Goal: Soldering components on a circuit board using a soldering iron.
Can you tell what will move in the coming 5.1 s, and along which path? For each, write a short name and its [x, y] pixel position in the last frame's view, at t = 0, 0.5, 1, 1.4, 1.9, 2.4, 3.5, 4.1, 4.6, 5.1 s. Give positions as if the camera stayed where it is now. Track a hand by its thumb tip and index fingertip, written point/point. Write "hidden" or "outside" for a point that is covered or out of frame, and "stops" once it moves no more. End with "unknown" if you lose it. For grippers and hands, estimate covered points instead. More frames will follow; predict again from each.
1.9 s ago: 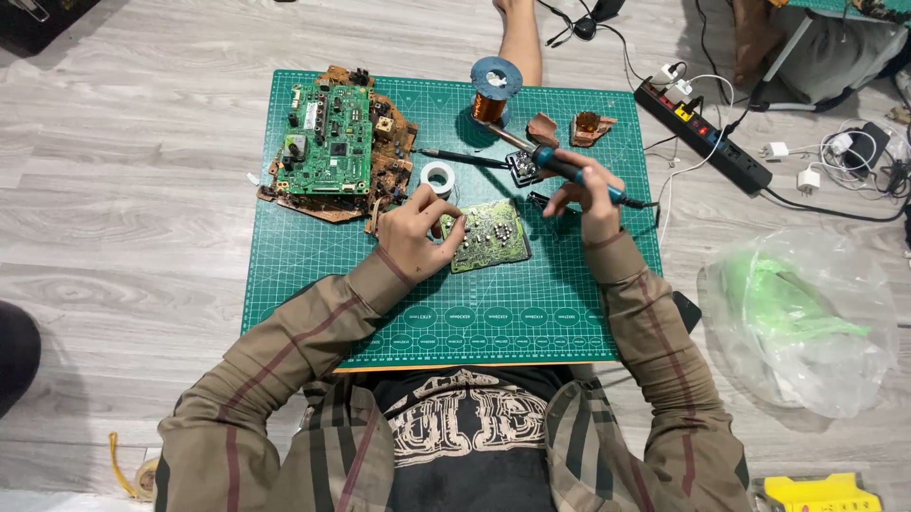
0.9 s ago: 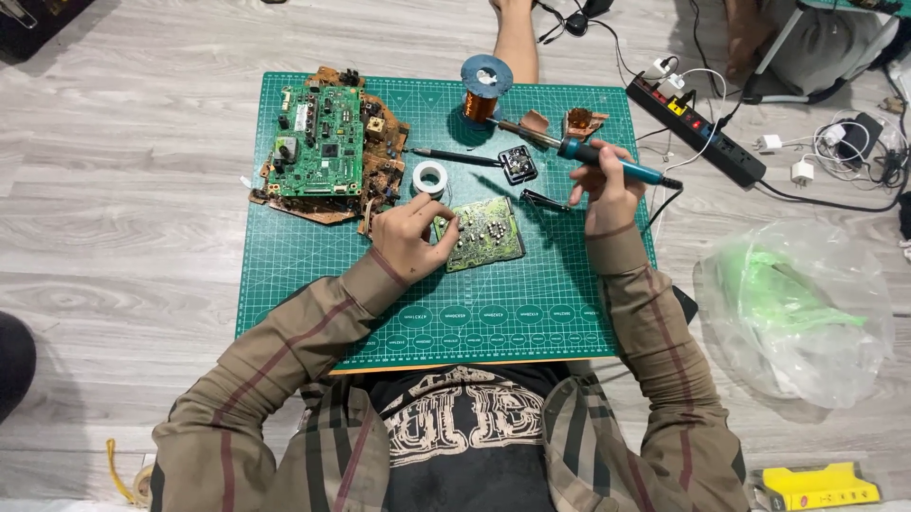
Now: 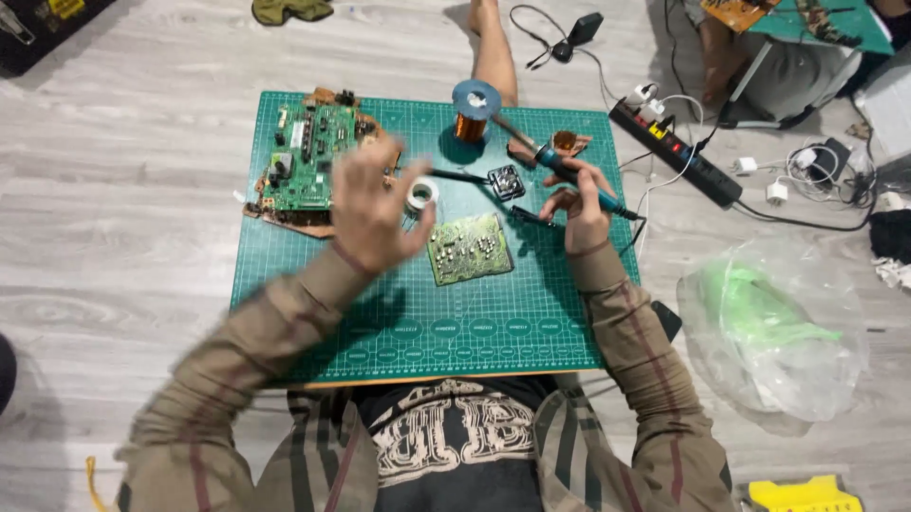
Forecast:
teal-handled soldering iron: [565, 168] [578, 158] [553, 169] [569, 162] [527, 180] [510, 184] stops
right hand: [589, 173]/[567, 161] [604, 167]/[595, 135] [576, 166]/[556, 162] [593, 164]/[575, 157] [540, 185]/[521, 176] [513, 192]/[501, 177] stops

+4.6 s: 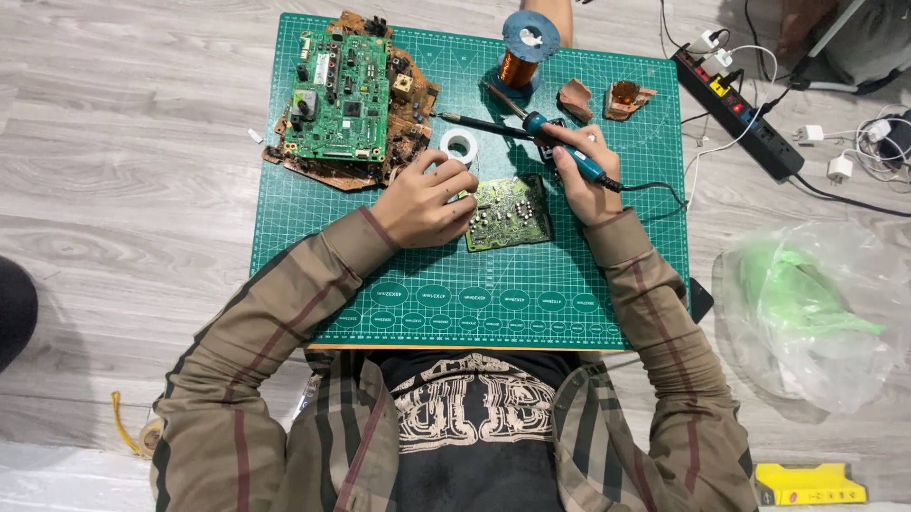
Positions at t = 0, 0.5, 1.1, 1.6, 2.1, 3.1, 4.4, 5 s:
teal-handled soldering iron: [549, 135] [547, 135] [593, 136] [670, 138] [655, 144] [616, 158] [570, 164] [571, 163]
left hand: [475, 200]/[472, 200] [476, 198]/[472, 200] [476, 197]/[469, 199] [470, 192]/[466, 189] [468, 173]/[462, 174] stops
right hand: [556, 148]/[545, 128] [554, 148]/[543, 126] [588, 138]/[585, 126] [704, 123]/[679, 133] [690, 136]/[674, 135] [631, 145]/[615, 148] [575, 154]/[568, 151] [579, 153]/[570, 149]

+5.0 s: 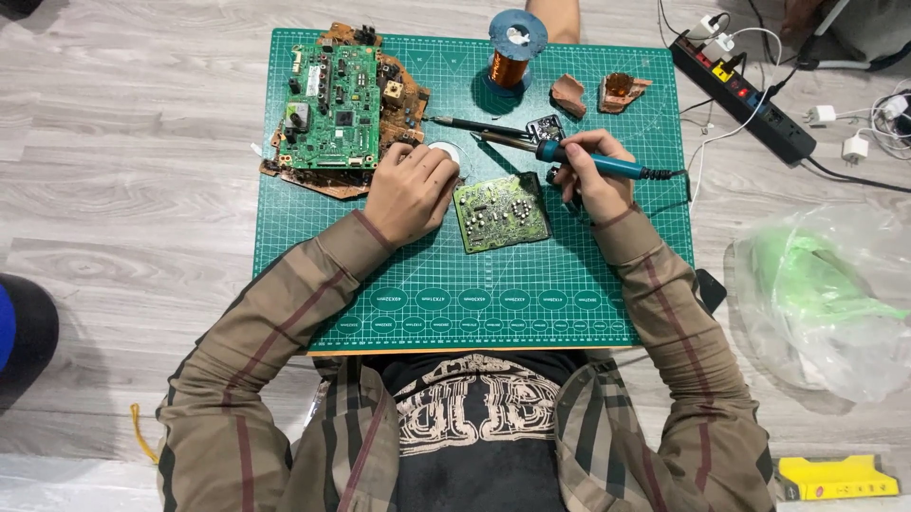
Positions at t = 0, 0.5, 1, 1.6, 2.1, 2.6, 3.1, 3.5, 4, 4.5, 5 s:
teal-handled soldering iron: [567, 155] [566, 155] [581, 148] [636, 125] [643, 114] [656, 123] [664, 113] [657, 112] [707, 120] [724, 120] [720, 118]
right hand: [574, 144]/[565, 141] [572, 143]/[564, 140] [597, 130]/[580, 134] [663, 119]/[650, 108] [661, 114]/[660, 108] [667, 106]/[669, 113] [685, 104]/[672, 99] [666, 103]/[663, 99] [711, 111]/[714, 107] [721, 106]/[726, 107] [709, 102]/[718, 102]

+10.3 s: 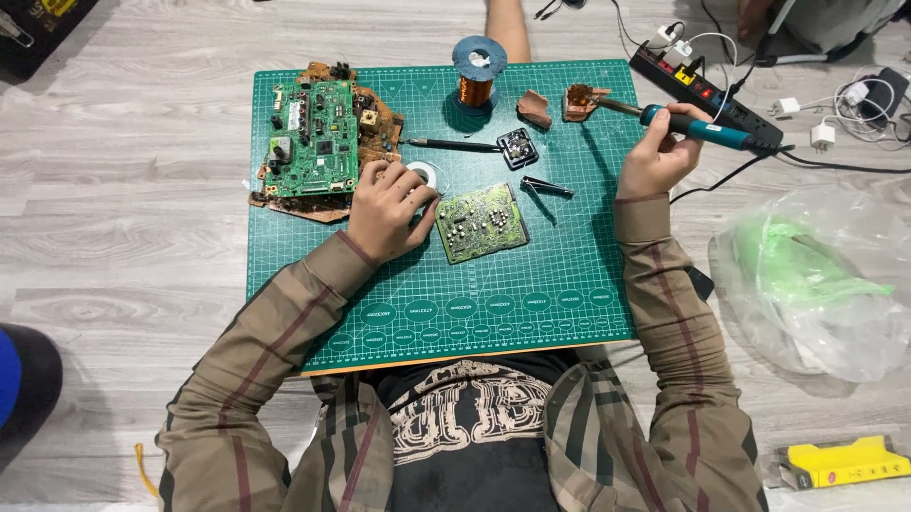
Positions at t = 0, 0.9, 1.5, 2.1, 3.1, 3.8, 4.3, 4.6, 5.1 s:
teal-handled soldering iron: [676, 122] [673, 124] [671, 126] [670, 126] [663, 130] [616, 191] [612, 208] [612, 213] [620, 210]
left hand: [436, 195]/[432, 194] [437, 196]/[435, 195] [437, 198]/[435, 197] [437, 198]/[435, 198] [437, 200]/[435, 200] [441, 210]/[442, 207] [451, 216]/[447, 215] [460, 226]/[451, 227] [438, 241]/[452, 226]
right hand: [661, 109]/[666, 111] [660, 111]/[665, 111] [657, 113]/[664, 114] [659, 113]/[666, 112] [665, 116]/[665, 120] [628, 174]/[616, 179] [616, 186]/[619, 195] [609, 193]/[615, 201] [627, 189]/[633, 194]

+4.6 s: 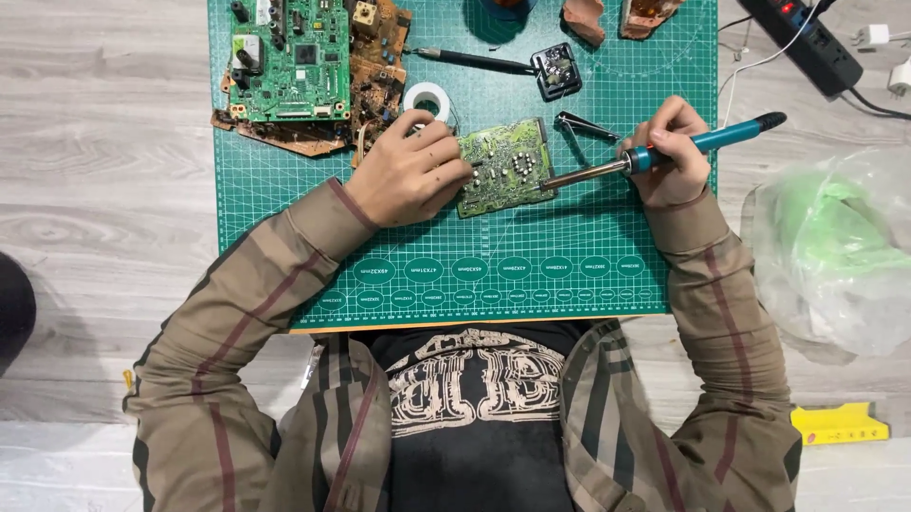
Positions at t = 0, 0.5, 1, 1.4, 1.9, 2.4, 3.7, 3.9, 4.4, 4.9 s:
teal-handled soldering iron: [655, 155] [666, 152] [666, 157] [666, 157] [665, 154] [689, 146] [680, 148] [675, 158] [660, 160] [651, 155]
small green circuit board: [503, 168] [503, 178] [502, 182] [503, 183] [500, 183] [512, 186] [508, 204] [502, 193] [498, 181] [496, 177]
left hand: [475, 168]/[464, 167] [447, 181]/[464, 164] [458, 172]/[460, 142] [459, 169]/[457, 141] [454, 173]/[453, 136] [463, 178]/[463, 131] [476, 244]/[494, 146] [477, 242]/[487, 137] [459, 184]/[478, 161] [461, 166]/[479, 152]
right hand: [657, 130]/[661, 140] [680, 126]/[686, 134] [680, 130]/[685, 137] [681, 129]/[686, 134] [680, 126]/[683, 131] [714, 116]/[707, 129] [709, 116]/[700, 133] [689, 124]/[689, 136] [676, 128]/[679, 137] [664, 128]/[666, 139]

